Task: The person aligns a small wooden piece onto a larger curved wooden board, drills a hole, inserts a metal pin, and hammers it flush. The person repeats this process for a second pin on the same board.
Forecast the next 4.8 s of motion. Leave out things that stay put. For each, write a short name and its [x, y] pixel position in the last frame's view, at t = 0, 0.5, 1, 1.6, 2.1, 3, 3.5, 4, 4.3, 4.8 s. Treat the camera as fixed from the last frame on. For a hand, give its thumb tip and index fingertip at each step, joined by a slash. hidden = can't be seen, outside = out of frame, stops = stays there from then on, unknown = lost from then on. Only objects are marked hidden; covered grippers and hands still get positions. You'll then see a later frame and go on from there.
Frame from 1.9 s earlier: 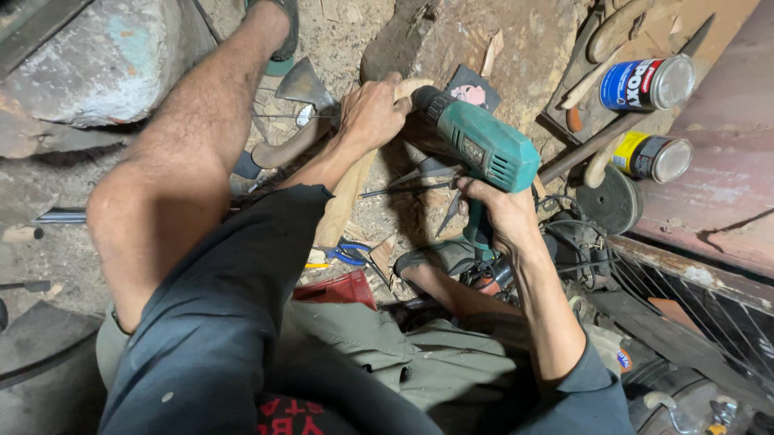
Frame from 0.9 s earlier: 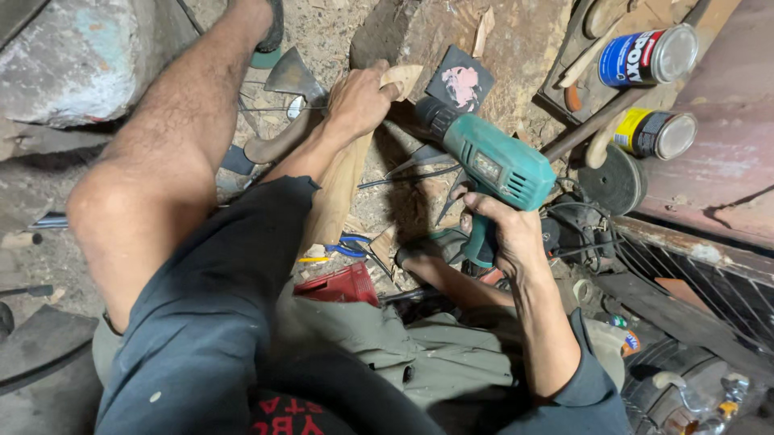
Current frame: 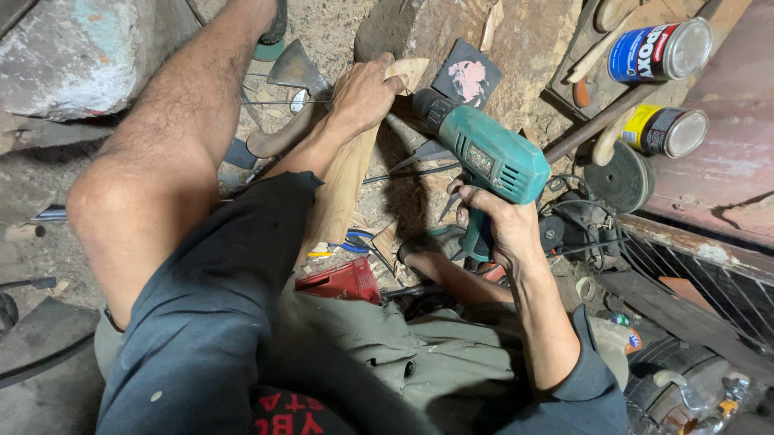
teal electric drill: [489, 153] [488, 156] [487, 156] [479, 158] [489, 157] [483, 156] [476, 155] [477, 156] [475, 152] [469, 150]
right hand: [468, 195]/[469, 168] [467, 196]/[464, 171] [464, 195]/[464, 171] [458, 196]/[458, 177] [467, 197]/[466, 177] [462, 195]/[463, 172] [452, 195]/[452, 186] [452, 195]/[453, 182] [450, 193]/[451, 182] [444, 189]/[448, 176]

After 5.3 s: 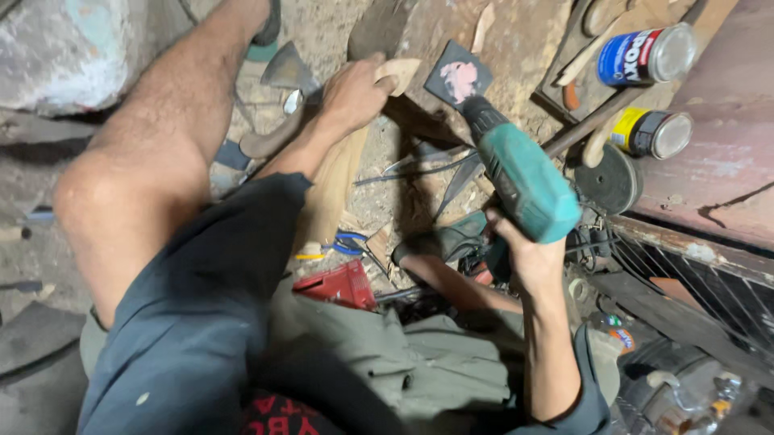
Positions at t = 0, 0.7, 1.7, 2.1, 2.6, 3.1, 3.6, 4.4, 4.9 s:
teal electric drill: [522, 179] [404, 250] [384, 229] [406, 246] stops
curved wooden board: [340, 169] [370, 211] [326, 145] [270, 119] [263, 94] [403, 267] [431, 286] [487, 388] outside
long thin metal wire: hidden hidden hidden hidden hidden [657, 104] [656, 179] outside outside
left hand: [393, 75]/[384, 60] [421, 104]/[424, 108] [322, 53]/[326, 59] [173, 22]/outside [207, 64]/outside [454, 233]/[480, 220] [495, 264]/[507, 256] [605, 365]/[646, 297] unknown
right hand: [491, 216]/[498, 199] [426, 286]/[422, 235] [407, 252]/[389, 219] [372, 169]/[374, 159] [279, 118]/[274, 103] [592, 132]/[600, 123] [636, 170]/[626, 153] outside outside

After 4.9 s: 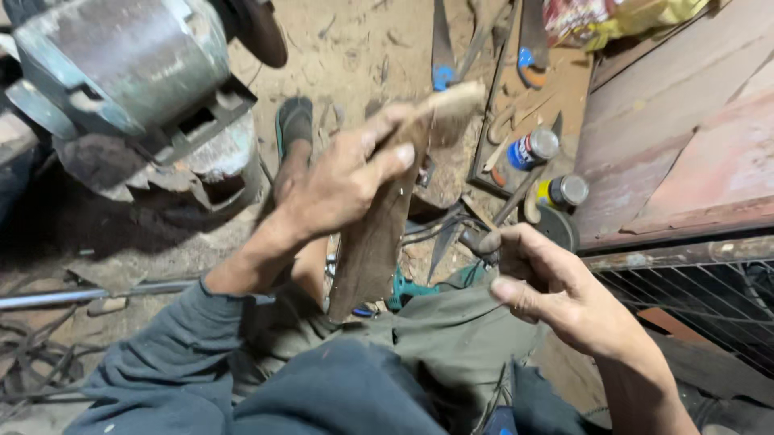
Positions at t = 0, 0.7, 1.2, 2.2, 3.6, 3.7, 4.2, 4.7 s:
curved wooden board: [381, 211] [348, 311] [349, 301] [366, 287] [357, 302] stops
long thin metal wire: [481, 221] [502, 196] [453, 241] [444, 244] [556, 212] [430, 239] [426, 235] hidden
left hand: [408, 147]/[427, 119] [420, 232]/[397, 205] [420, 242]/[403, 220] [416, 248]/[404, 230] [414, 244]/[413, 216] stops
right hand: [502, 277]/[493, 249] [510, 216]/[505, 203] [464, 260]/[463, 245] [456, 268]/[452, 248] [452, 260]/[448, 240] [440, 256]/[437, 250] stops

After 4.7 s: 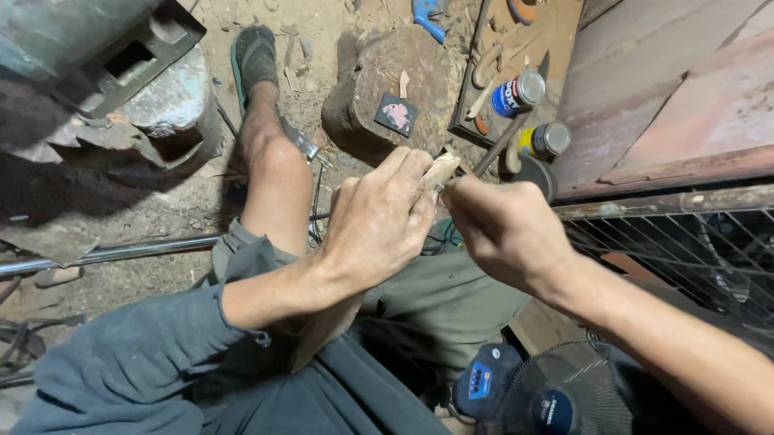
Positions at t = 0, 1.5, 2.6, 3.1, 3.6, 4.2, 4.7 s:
curved wooden board: [368, 266] [367, 263] [368, 266] [368, 265] [424, 241] [418, 288] [402, 239]
long thin metal wire: hidden [435, 190] [555, 136] [555, 134] [481, 200] [506, 179] [534, 156]
left hand: [428, 199]/[431, 171] [421, 198]/[421, 171] [424, 200]/[427, 170] [425, 198]/[427, 169] [462, 248]/[456, 165] [493, 318]/[493, 255] [436, 247]/[431, 208]
right hand: [456, 213]/[453, 205] [442, 209]/[444, 217] [457, 215]/[454, 199] [453, 212]/[458, 205] [487, 213]/[478, 215] [529, 253]/[518, 238] [467, 206]/[456, 183]

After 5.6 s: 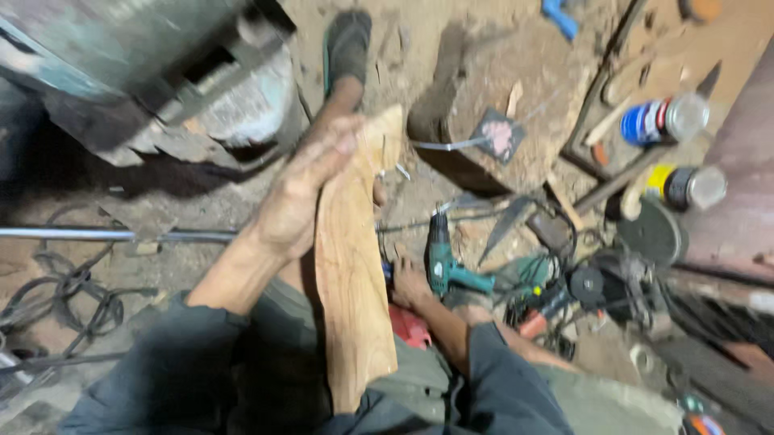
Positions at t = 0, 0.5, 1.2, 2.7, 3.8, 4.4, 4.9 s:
curved wooden board: [353, 254] [364, 262] [389, 287] [407, 314] [386, 247] [378, 251] [398, 316]
long thin metal wire: [484, 140] [520, 133] [542, 167] [571, 219] [398, 226] [430, 255] [556, 300]
blue-handled cutting pliers: [387, 268] [441, 277] [510, 227] [505, 281] [390, 266] hidden hidden
left hand: [345, 133]/[377, 117] [391, 156]/[415, 127] [447, 201]/[464, 163] [476, 246]/[491, 194] [372, 168]/[410, 164] [376, 178]/[410, 173] [458, 239]/[468, 205]
right hand: [393, 286]/[398, 251] [436, 299]/[444, 303] [498, 241]/[520, 221] [530, 306]/[472, 272] [405, 242]/[415, 225] [436, 223]/[432, 215] [554, 325]/[538, 299]

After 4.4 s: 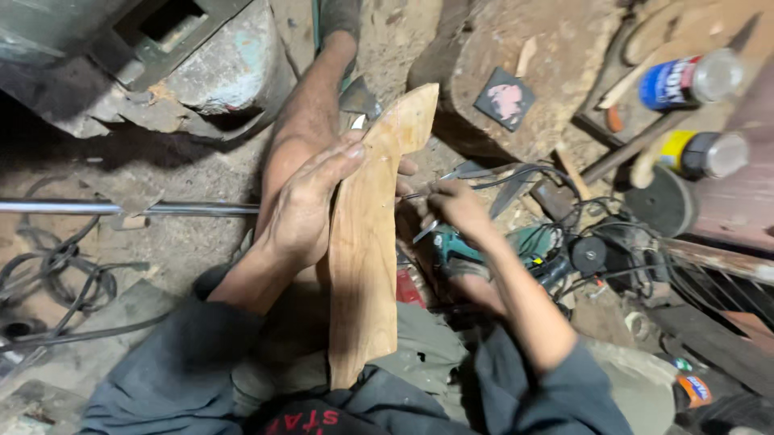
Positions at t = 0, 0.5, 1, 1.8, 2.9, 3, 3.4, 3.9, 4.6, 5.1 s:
curved wooden board: [366, 230] [387, 302] [395, 316] [404, 330] [440, 349] [442, 352] [434, 356] [436, 354] [419, 342] [419, 334]
long thin metal wire: [426, 230] [561, 277] [535, 318] [680, 299] [547, 286] outside [534, 281] [629, 259] outside [762, 176]
left hand: [360, 148]/[399, 141] [451, 215]/[463, 176] [471, 222]/[482, 204] [487, 276]/[511, 227] [502, 326]/[524, 263] [505, 328]/[522, 265] [492, 327]/[511, 277] [496, 326]/[515, 277] [483, 302]/[492, 249] [483, 293]/[478, 241]
right hand: [432, 195]/[427, 187] [558, 304]/[541, 275] [572, 312]/[569, 321] [533, 306]/[547, 293] [556, 318]/[556, 290] [567, 327]/[565, 307] [544, 310]/[539, 290] [540, 298]/[533, 289] [583, 329]/[567, 284] [561, 321]/[556, 284]

